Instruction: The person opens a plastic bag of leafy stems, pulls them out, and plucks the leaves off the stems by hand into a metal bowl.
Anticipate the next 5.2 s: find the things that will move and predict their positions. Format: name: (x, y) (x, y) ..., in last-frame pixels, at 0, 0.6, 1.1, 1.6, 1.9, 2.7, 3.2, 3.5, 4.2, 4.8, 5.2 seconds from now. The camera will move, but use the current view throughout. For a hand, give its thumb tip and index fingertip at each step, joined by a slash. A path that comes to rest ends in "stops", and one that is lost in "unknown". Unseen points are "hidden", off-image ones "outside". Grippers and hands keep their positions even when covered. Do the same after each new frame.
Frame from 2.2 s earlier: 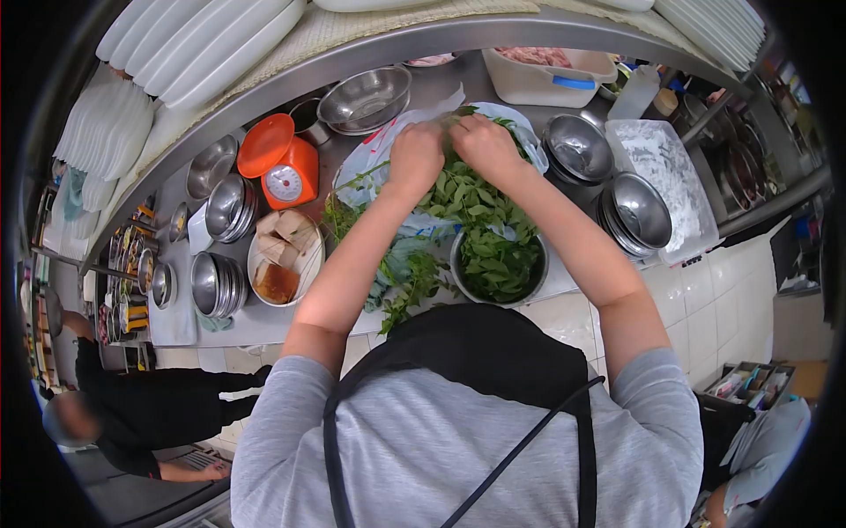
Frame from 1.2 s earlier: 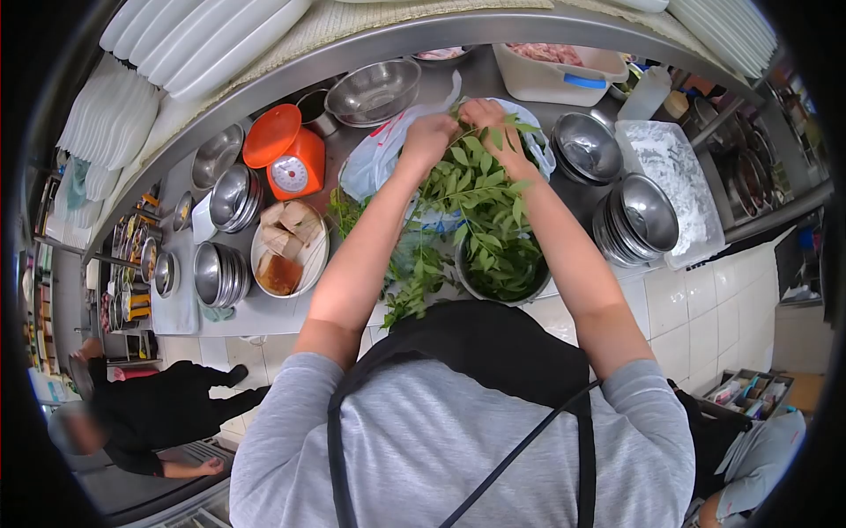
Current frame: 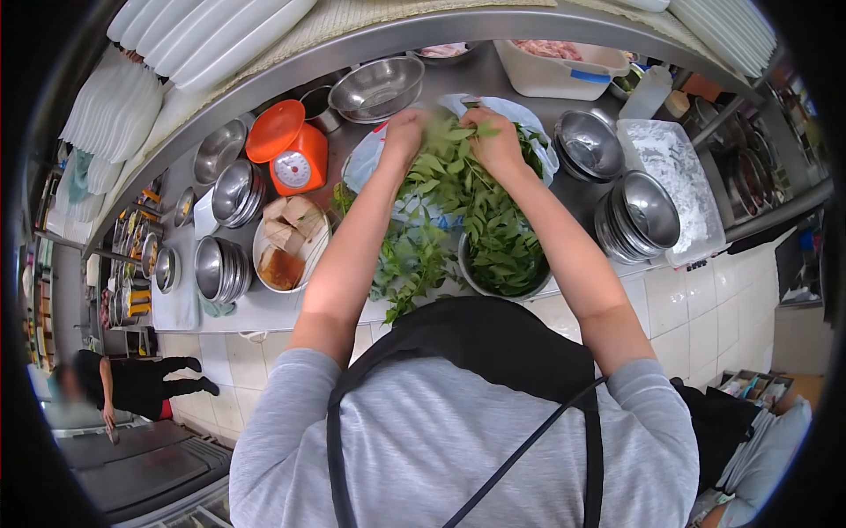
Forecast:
leafy green stem: (443, 161) (356, 167) (339, 231) (284, 200) (318, 190) (387, 187) (394, 186) (320, 164) (388, 225) (368, 224) (346, 216)
left hand: (426, 115)/(435, 116) (355, 113)/(369, 114) (377, 174)/(395, 184) (294, 155)/(323, 163) (343, 141)/(361, 157) (350, 225)/(351, 215) (419, 206)/(420, 196) (343, 184)/(343, 179) (377, 218)/(379, 237) (343, 189)/(348, 205) (315, 181)/(324, 188)
right hand: (470, 135)/(467, 125) (469, 120)/(463, 106) (415, 164)/(411, 159) (505, 141)/(521, 160) (413, 169)/(417, 162) (434, 196)/(431, 205) (423, 204)/(428, 222) (446, 222)/(452, 241) (423, 187)/(417, 182) (462, 204)/(471, 212) (523, 198)/(526, 212)

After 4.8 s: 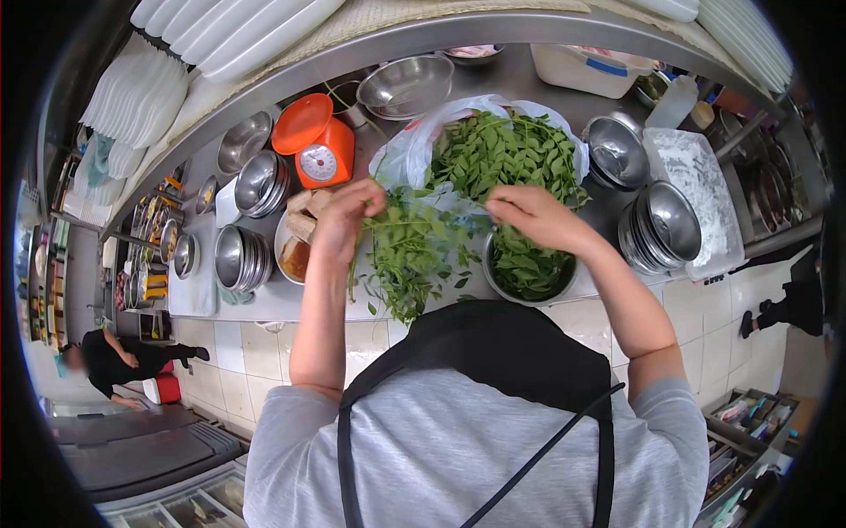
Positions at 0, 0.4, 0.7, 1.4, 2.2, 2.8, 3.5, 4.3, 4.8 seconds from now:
leafy green stem: (397, 222) (373, 212) (407, 239) (428, 205) (473, 243) (465, 226) (380, 176) (443, 189) (388, 172)
left hand: (373, 185)/(377, 202) (343, 175)/(352, 183) (397, 175)/(405, 183) (427, 202)/(430, 205) (446, 222)/(447, 234) (464, 217)/(457, 235) (374, 172)/(378, 190) (443, 191)/(438, 202) (377, 185)/(381, 205)
right hand: (492, 207)/(500, 215) (552, 203)/(554, 218) (437, 212)/(438, 205) (438, 205)/(444, 196) (512, 193)/(512, 195) (478, 230)/(477, 232) (544, 223)/(542, 233) (457, 245)/(460, 240) (538, 235)/(537, 231)

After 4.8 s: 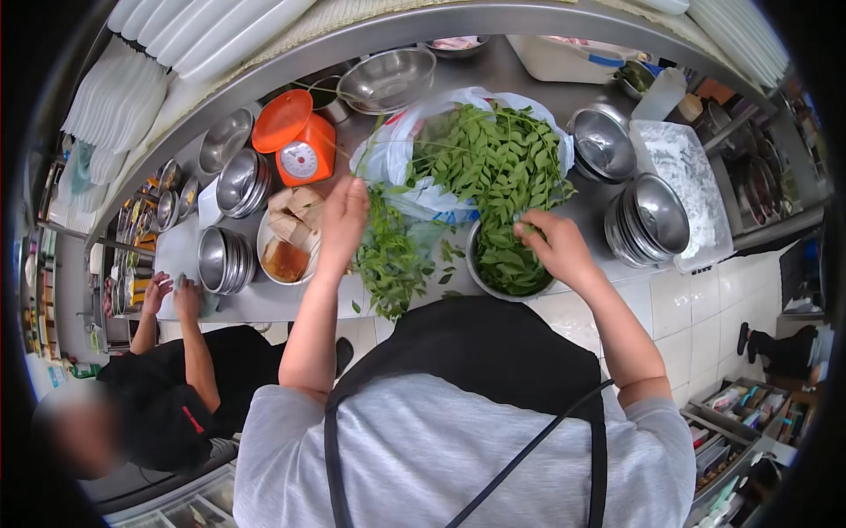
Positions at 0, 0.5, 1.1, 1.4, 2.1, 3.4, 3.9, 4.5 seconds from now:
leafy green stem: (368, 169) (391, 173) (305, 169) (344, 193) hidden hidden hidden hidden
leafy green stem: hidden hidden hidden hidden (511, 141) (473, 179) (456, 168) (494, 181)
left hand: (356, 182)/(360, 203) (385, 188)/(385, 209) (296, 181)/(306, 199) (341, 184)/(338, 188) (476, 87)/(478, 75) (440, 148)/(434, 141) (398, 132)/(396, 133) (459, 153)/(453, 153)
right hand: (522, 231)/(521, 227) (481, 228)/(487, 219) (509, 252)/(509, 247) (512, 247)/(513, 243) (527, 262)/(523, 245) (526, 189)/(530, 200) (592, 223)/(592, 244) (461, 159)/(462, 167)

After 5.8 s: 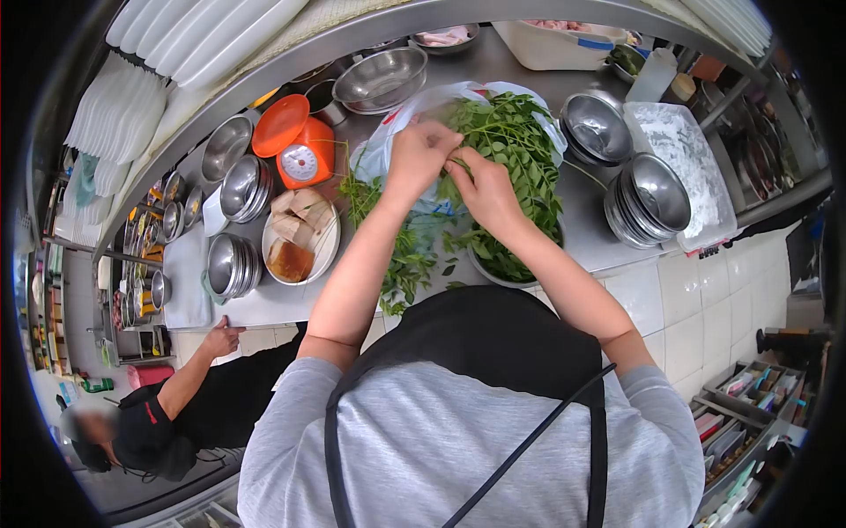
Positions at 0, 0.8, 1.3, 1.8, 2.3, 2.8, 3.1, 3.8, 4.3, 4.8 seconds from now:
leafy green stem: (482, 172) (502, 229) (501, 220) (392, 182) hidden hidden hidden hidden hidden hidden
leafy green stem: hidden hidden hidden hidden hidden hidden hidden (444, 115) (423, 145) (431, 182)
left hand: (455, 136)/(452, 140) (412, 106)/(409, 100) (499, 179)/(494, 177) (374, 144)/(377, 148) (512, 168)/(506, 170) (451, 110)/(450, 114) (326, 170)/(324, 164) (378, 82)/(377, 74) (380, 115)/(378, 112) (416, 150)/(409, 144)
right hand: (450, 167)/(452, 163) (503, 213)/(505, 214) (497, 195)/(499, 195) (506, 220)/(509, 221) (508, 182)/(501, 181) (507, 208)/(505, 211) (541, 221)/(540, 224) (539, 230)/(541, 223) (527, 233)/(527, 227) (479, 145)/(473, 129)

